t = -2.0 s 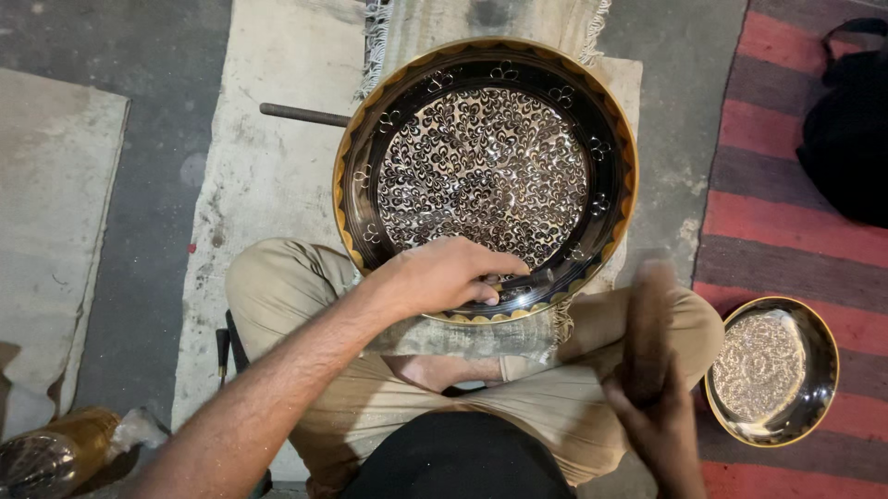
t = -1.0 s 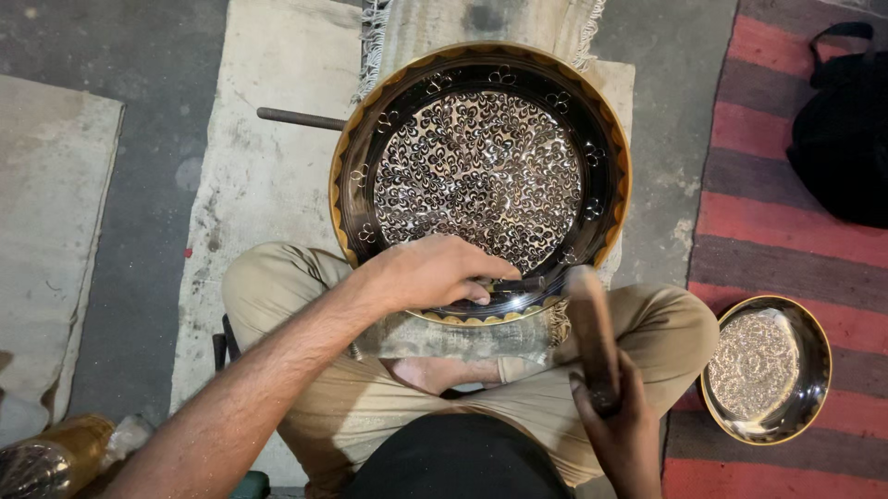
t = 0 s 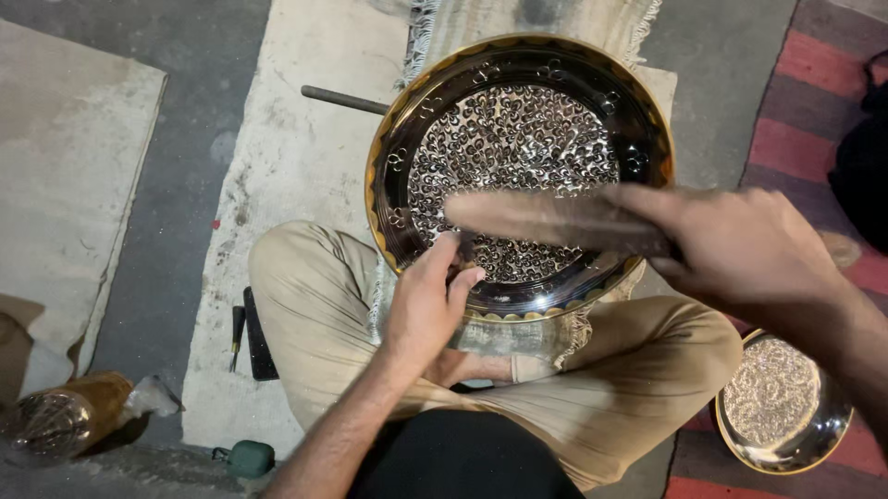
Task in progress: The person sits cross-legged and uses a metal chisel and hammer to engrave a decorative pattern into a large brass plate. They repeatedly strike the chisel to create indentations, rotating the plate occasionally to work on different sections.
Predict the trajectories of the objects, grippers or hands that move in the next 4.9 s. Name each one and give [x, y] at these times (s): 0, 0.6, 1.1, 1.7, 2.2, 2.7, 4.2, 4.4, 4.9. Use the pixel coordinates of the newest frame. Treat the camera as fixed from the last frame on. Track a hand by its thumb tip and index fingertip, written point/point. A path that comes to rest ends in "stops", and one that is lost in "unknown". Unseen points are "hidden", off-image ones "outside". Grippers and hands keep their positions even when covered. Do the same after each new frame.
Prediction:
small metal chisel: [465, 252] [479, 248] [465, 246] [453, 259] [472, 253] [518, 266] [502, 254] [495, 248] [463, 247]
wooden mallet stick: [583, 222] [599, 212] [575, 203] [587, 201] [573, 202] [668, 268] [643, 240] [619, 217] [579, 210]
left hand: [479, 271]/[458, 254] [491, 270]/[475, 232] [482, 272]/[464, 244] [483, 271]/[452, 263] [494, 270]/[474, 246] [514, 292]/[533, 250] [504, 276]/[510, 232] [494, 276]/[494, 233] [481, 271]/[461, 252]
right hand: [650, 261]/[614, 185] [673, 233]/[638, 182] [650, 242]/[617, 176] [669, 195]/[616, 161] [645, 250]/[613, 173] [652, 332]/[673, 280] [633, 317]/[659, 270] [640, 296]/[653, 209] [673, 225]/[603, 173]

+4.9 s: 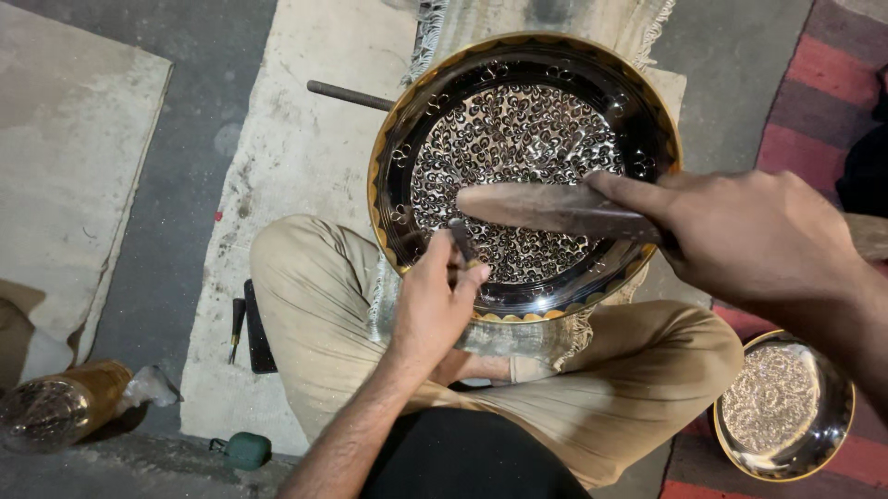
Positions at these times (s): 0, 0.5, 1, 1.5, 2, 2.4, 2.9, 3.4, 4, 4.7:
small metal chisel: [465, 245] [469, 250] [506, 247] [530, 286] [541, 298] [483, 239] [558, 282] [567, 285] [559, 270] [574, 293]
wooden mallet stick: [583, 212] [585, 213] [624, 211] [656, 331] [603, 367] [693, 232] [669, 314] [633, 331] [684, 311] [698, 363]
left hand: [483, 270]/[463, 251] [487, 272]/[466, 247] [504, 279]/[504, 234] [514, 303]/[548, 276] [504, 303]/[547, 296] [481, 274]/[493, 226] [547, 301]/[580, 269] [551, 304]/[587, 275] [549, 293]/[579, 255] [551, 309]/[595, 282]
right hand: [677, 230]/[608, 176] [674, 258]/[632, 187] [641, 276]/[659, 203] [630, 378]/[667, 331] [593, 416]/[637, 379] [617, 293]/[646, 276] [617, 361]/[654, 337] [631, 391]/[671, 339] [664, 374]/[716, 320] [648, 395]/[686, 370]

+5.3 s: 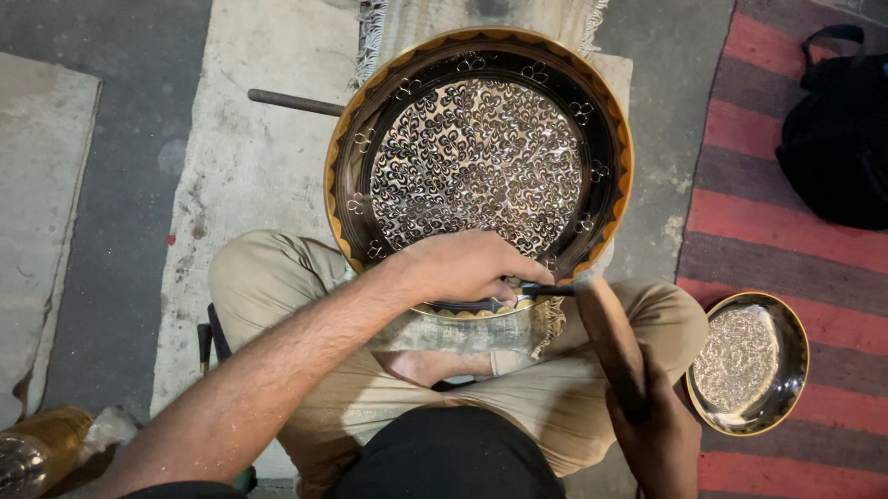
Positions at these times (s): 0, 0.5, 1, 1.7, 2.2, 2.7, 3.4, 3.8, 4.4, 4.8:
small metal chisel: [541, 290] [538, 298] [532, 301] [534, 298] [533, 307] [530, 303] [520, 300] [514, 298] [507, 298] [505, 303]
wooden mallet stick: [612, 347] [613, 363] [642, 374] [635, 384] [634, 376] [599, 363] [579, 355] [586, 361] [604, 377] [620, 381]
left hand: [516, 307]/[551, 285] [509, 314]/[551, 295] [502, 311]/[541, 298] [505, 312]/[544, 295] [501, 319]/[542, 307] [498, 315]/[534, 302] [489, 313]/[524, 298] [483, 312]/[518, 295] [477, 313]/[514, 296] [475, 313]/[515, 301]
right hand: [611, 395]/[644, 358] [588, 405]/[628, 371] [582, 407]/[624, 389] [565, 412]/[615, 390] [573, 402]/[615, 395] [569, 409]/[608, 380] [564, 405]/[603, 371] [564, 408]/[602, 371] [567, 406]/[594, 388] [568, 411]/[610, 388]

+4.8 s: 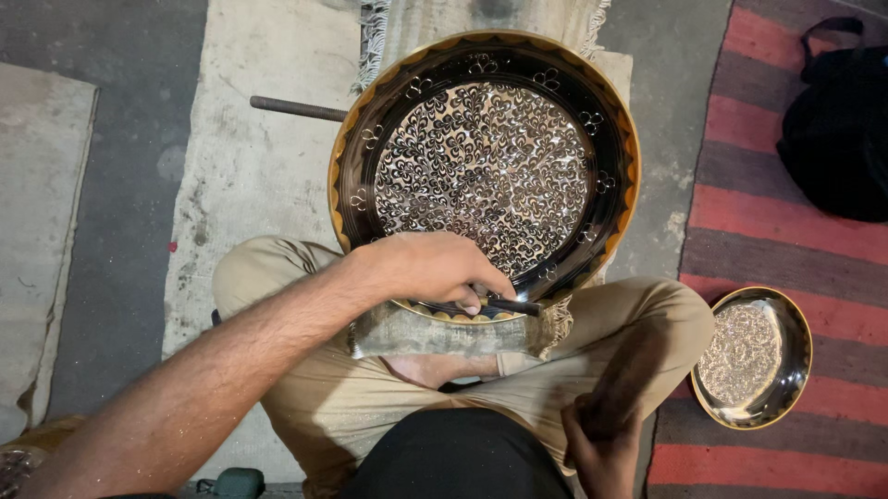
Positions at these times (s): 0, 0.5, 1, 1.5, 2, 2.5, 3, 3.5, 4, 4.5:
small metal chisel: [509, 304] [491, 233] [497, 240] [515, 260] [541, 300] [533, 284] [531, 274] [495, 249] [535, 294] [536, 303]
wooden mallet stick: [624, 378] [622, 338] [600, 247] [624, 244] [623, 341] [627, 349] [685, 307] [619, 232] [619, 329] [600, 362]
left hand: [480, 314]/[520, 301] [498, 274]/[491, 229] [502, 278]/[495, 231] [516, 286]/[529, 240] [518, 317]/[555, 292] [515, 306]/[546, 276] [518, 297]/[546, 265] [497, 278]/[492, 236] [511, 312]/[545, 287] [504, 319]/[540, 298]
right hand: [574, 409]/[614, 385] [583, 393]/[616, 354] [647, 299]/[666, 254] [665, 298]/[682, 260] [625, 390]/[652, 356] [604, 393]/[643, 366] [623, 352]/[662, 315] [662, 289]/[676, 244] [625, 383]/[654, 344] [593, 407]/[626, 380]

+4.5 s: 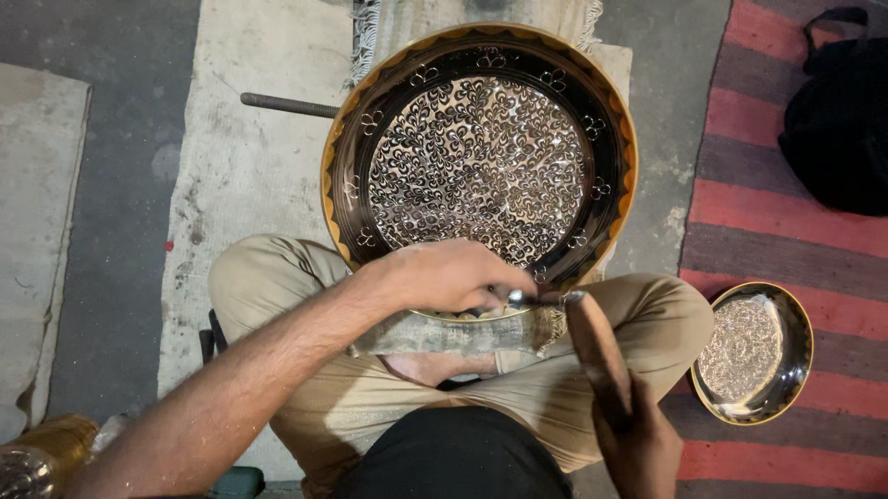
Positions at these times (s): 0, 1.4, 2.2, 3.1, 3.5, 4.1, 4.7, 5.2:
small metal chisel: [534, 299] [468, 243] [502, 253] [528, 279] [539, 298] [539, 318] [537, 294] [511, 270]
wooden mallet stick: [599, 358] [578, 216] [627, 231] [684, 309] [612, 350] [648, 410] [662, 364] [626, 293]
left hand: [502, 316]/[538, 295] [474, 274]/[464, 238] [506, 282]/[505, 240] [514, 299]/[539, 266] [515, 320]/[546, 295] [506, 329]/[543, 316] [518, 314]/[548, 281] [496, 299]/[502, 266]
right hand: [593, 403]/[625, 375] [643, 275]/[634, 209] [619, 299]/[658, 253] [633, 353]/[654, 336] [604, 398]/[629, 379] [610, 428]/[644, 412] [610, 386]/[639, 380] [667, 356]/[683, 299]

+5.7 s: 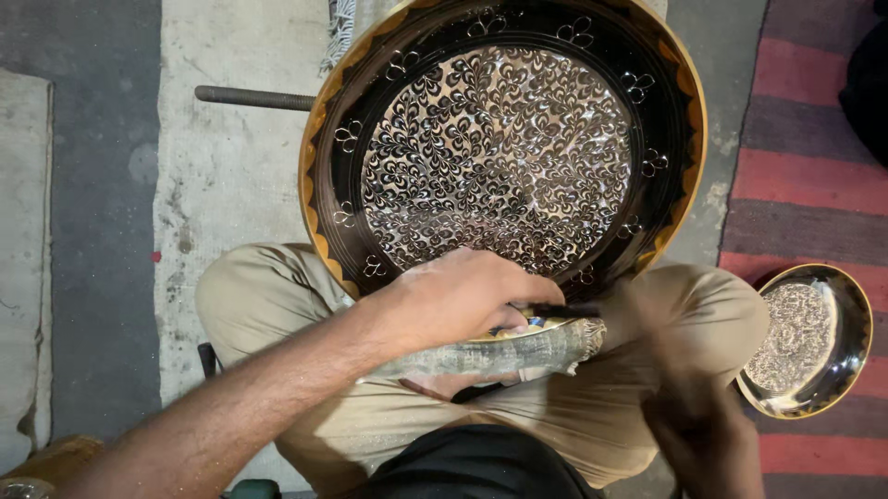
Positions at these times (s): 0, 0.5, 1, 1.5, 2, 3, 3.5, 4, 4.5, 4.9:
small metal chisel: [558, 309] [559, 307] [547, 291] [512, 260] [548, 306] [539, 290] [504, 260] [522, 270] [538, 326] [531, 302]
wooden mallet stick: [666, 360] [670, 384] [721, 347] [658, 262] [638, 362] [736, 376] [610, 247] [628, 282] [624, 376] [636, 368]
left hand: [528, 329]/[562, 299] [525, 327]/[560, 301] [520, 314]/[549, 277] [505, 293]/[503, 252] [515, 325]/[547, 299] [509, 315]/[541, 280] [495, 290]/[496, 254] [501, 304]/[511, 271] [495, 334]/[535, 319] [500, 324]/[532, 294]
right hand: [648, 410]/[668, 385] [623, 421]/[663, 415] [643, 394]/[677, 373] [695, 334]/[714, 272] [640, 415]/[670, 382] [634, 407]/[692, 377] [669, 331]/[686, 256] [673, 352]/[698, 293] [596, 418]/[632, 387] [595, 416]/[634, 383]

